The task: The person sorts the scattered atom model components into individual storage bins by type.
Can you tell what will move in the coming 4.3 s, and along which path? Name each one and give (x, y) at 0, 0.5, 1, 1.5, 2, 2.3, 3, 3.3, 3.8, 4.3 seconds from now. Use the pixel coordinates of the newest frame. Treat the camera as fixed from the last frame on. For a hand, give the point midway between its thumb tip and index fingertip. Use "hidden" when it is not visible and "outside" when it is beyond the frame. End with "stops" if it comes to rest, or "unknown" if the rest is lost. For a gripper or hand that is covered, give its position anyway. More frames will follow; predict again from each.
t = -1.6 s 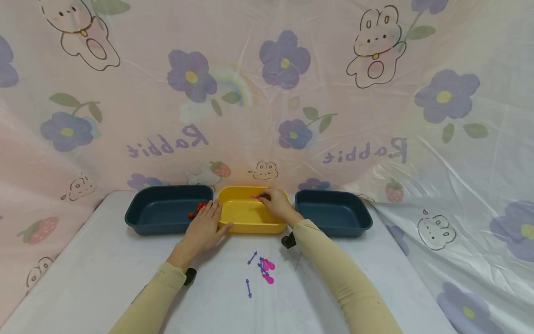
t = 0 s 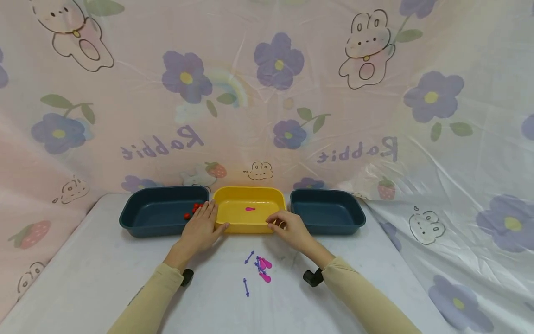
pink teardrop-shaped model piece: (267, 263) (267, 263) (267, 263) (267, 263) (268, 265) (269, 264) (265, 238) (268, 225) (259, 210) (253, 203)
right hand: (270, 226) (269, 252) (264, 262) (264, 263) (265, 262) (266, 261) (269, 238) (269, 226) (266, 212) (259, 202)

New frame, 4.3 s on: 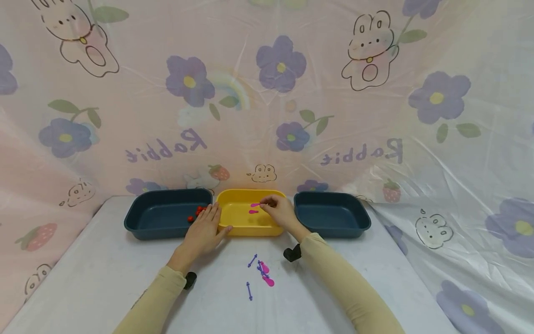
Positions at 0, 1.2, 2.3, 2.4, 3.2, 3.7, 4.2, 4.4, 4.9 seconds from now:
pink teardrop-shaped model piece: (256, 205) (254, 216) stops
pink teardrop-shaped model piece: (265, 268) (265, 268) (265, 268) (265, 268) (265, 268) (266, 269) (266, 270) (265, 268) (263, 257)
right hand: (262, 205) (261, 204) (271, 235) (271, 240) (262, 265) (262, 267) (264, 266) (265, 264) (266, 253)

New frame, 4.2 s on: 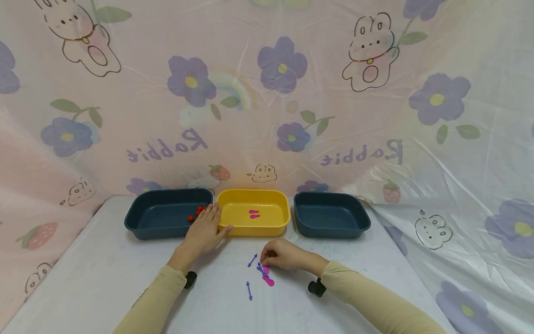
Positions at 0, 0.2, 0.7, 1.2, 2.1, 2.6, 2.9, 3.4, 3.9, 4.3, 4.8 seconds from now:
pink teardrop-shaped model piece: (266, 270) (265, 268) (264, 257) (267, 236) (258, 213) (254, 209) (253, 214) (252, 225) stops
right hand: (264, 266) (265, 264) (266, 253) (267, 237) (263, 215) (260, 211) (260, 210) (262, 211) (267, 219) (268, 237) (269, 266)

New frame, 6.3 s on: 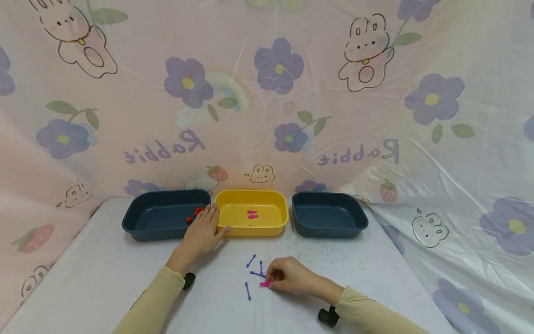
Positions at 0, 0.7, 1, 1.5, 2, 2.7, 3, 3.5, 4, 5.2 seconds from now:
pink teardrop-shaped model piece: (265, 284) (265, 256) (265, 238) (268, 215) (269, 202) (267, 212) stops
right hand: (270, 287) (270, 259) (270, 239) (273, 217) (272, 204) (272, 201) (275, 203) (302, 202) (349, 203) (359, 216)

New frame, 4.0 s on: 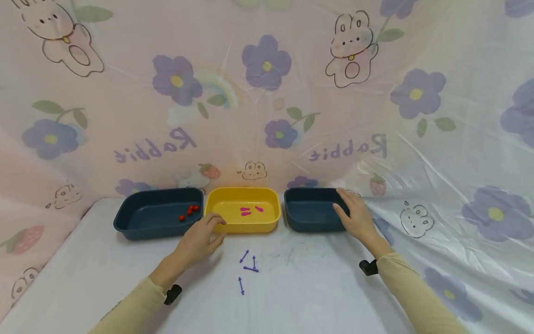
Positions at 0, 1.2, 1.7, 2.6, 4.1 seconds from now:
purple bond stick: (241, 286) (241, 286) (243, 286) (261, 265) (305, 203)
left hand: (227, 231) (245, 282) (243, 283) (259, 265) (304, 206)
right hand: (339, 198) (350, 210) unknown

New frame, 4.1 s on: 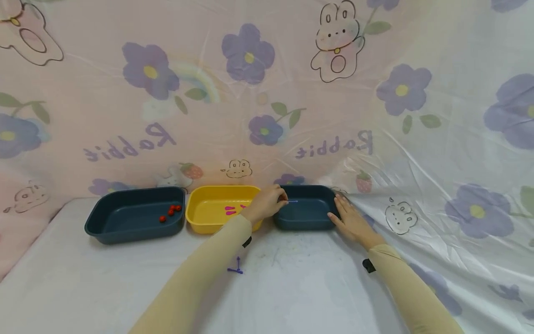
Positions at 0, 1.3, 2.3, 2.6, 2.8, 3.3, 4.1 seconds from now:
purple bond stick: (291, 201) (281, 213) stops
left hand: (290, 204) (283, 209) (244, 259) (236, 271) (234, 275) (232, 276) (237, 272)

